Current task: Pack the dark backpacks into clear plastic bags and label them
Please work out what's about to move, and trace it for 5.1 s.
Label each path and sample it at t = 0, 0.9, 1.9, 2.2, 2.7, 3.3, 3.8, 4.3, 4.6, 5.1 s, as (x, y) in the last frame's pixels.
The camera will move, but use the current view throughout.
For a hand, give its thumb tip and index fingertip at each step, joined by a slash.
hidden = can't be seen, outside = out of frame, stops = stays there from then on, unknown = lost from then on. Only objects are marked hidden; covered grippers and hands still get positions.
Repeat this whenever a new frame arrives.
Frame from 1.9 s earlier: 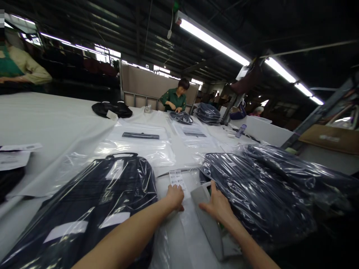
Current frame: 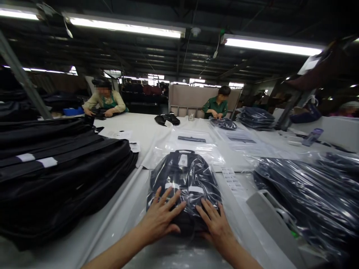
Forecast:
left hand: (176, 233)/(186, 207) (176, 228)/(187, 209) (170, 238)/(179, 236) (172, 250)/(181, 235) (177, 238)/(178, 240) (176, 246)/(181, 242) (172, 256)/(181, 243) (173, 250)/(176, 244) (180, 250)/(187, 233) (180, 216)/(185, 215)
right hand: (201, 228)/(196, 208) (212, 231)/(209, 220) (207, 233)/(201, 230) (212, 253)/(210, 244) (208, 257)/(209, 243) (212, 230)/(205, 230) (208, 224)/(203, 226) stops

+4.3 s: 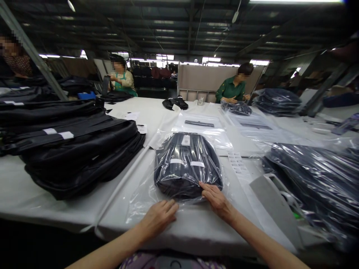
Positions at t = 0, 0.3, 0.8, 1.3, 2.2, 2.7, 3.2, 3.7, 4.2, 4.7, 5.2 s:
left hand: (173, 213)/(176, 209) (179, 214)/(186, 202) (181, 188)/(185, 188) (178, 197)/(183, 189) (174, 185)/(177, 188) (175, 170)/(174, 178) (173, 175)/(184, 166) (179, 175)/(196, 174) (177, 174)/(196, 174) (177, 175)/(196, 174) (176, 176)/(188, 171)
right hand: (205, 195)/(201, 196) (205, 196)/(201, 195) (205, 197)/(201, 197) (204, 196)/(200, 197) (208, 191)/(202, 183) (207, 178)/(204, 182) (201, 174)/(204, 181) (205, 166)/(207, 175) (231, 185)/(230, 188) (251, 167)/(255, 169) (189, 164)/(190, 162)

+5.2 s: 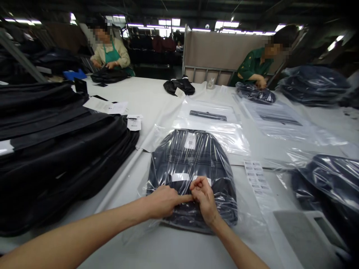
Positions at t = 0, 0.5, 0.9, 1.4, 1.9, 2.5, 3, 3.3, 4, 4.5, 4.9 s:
dark backpack in clear plastic bag: (192, 177) (190, 179) (191, 180) (190, 178) (189, 177) (190, 175) (189, 173) (189, 173) (188, 171) (187, 167) (187, 166)
grey tape dispenser: (311, 241) (311, 241) (311, 241) (311, 241) (311, 241) (311, 241) (311, 241) (311, 241) (311, 241) (311, 241) (320, 250)
left hand: (174, 204)/(191, 196) (177, 199)/(183, 191) (115, 246)/(137, 227) (137, 196)/(137, 202) outside/(174, 258) (198, 226)/(208, 208) (198, 223)/(210, 207) (195, 222)/(209, 209) (194, 220)/(210, 206) (195, 210)/(212, 206) (194, 208)/(210, 207)
right hand: (194, 190)/(195, 186) (179, 205)/(177, 209) (180, 205)/(178, 210) (177, 197)/(177, 201) (177, 194)/(179, 198) (221, 175)/(213, 179) (218, 201)/(219, 206) (218, 198)/(219, 203) (216, 208)/(207, 200) outside outside

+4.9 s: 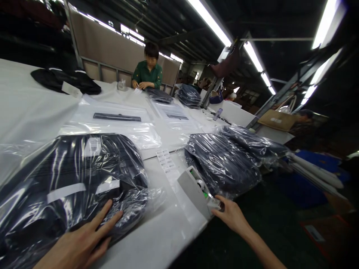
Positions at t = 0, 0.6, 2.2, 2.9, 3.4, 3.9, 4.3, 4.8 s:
dark backpack in clear plastic bag: (81, 187) (81, 187) (84, 195) (85, 194) (81, 193) (79, 198) (75, 199) (78, 199)
grey tape dispenser: (196, 191) (194, 189) (176, 187) stops
left hand: (102, 232)/(122, 215) (102, 232)/(121, 215) (100, 246)/(120, 218) (100, 248)/(119, 218) (101, 248)/(118, 221) outside/(47, 231) (27, 259)/(33, 261) (43, 235)/(34, 249)
right hand: (214, 211)/(215, 197) (209, 193)/(208, 199) (188, 216)/(188, 217) (112, 212)/(117, 208) (97, 190)/(101, 200) (70, 256)/(72, 221) (70, 245)/(72, 233) (74, 225)/(78, 233)

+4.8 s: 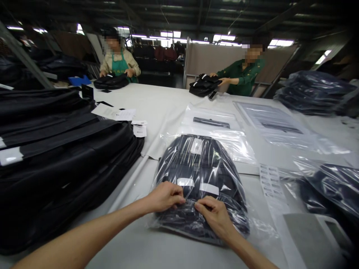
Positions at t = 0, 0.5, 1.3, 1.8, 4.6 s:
left hand: (185, 200)/(181, 205) (155, 202)/(150, 208) (183, 241)/(188, 209) (186, 231)/(189, 206) (189, 231)/(188, 207)

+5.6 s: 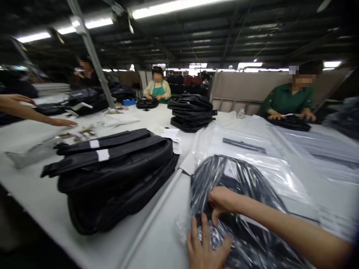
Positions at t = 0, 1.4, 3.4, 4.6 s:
dark backpack in clear plastic bag: (238, 217) (245, 217) (234, 218) (237, 264)
right hand: (217, 224)/(219, 214) (233, 233)/(234, 243) (290, 256)/(274, 238) outside/(314, 264)

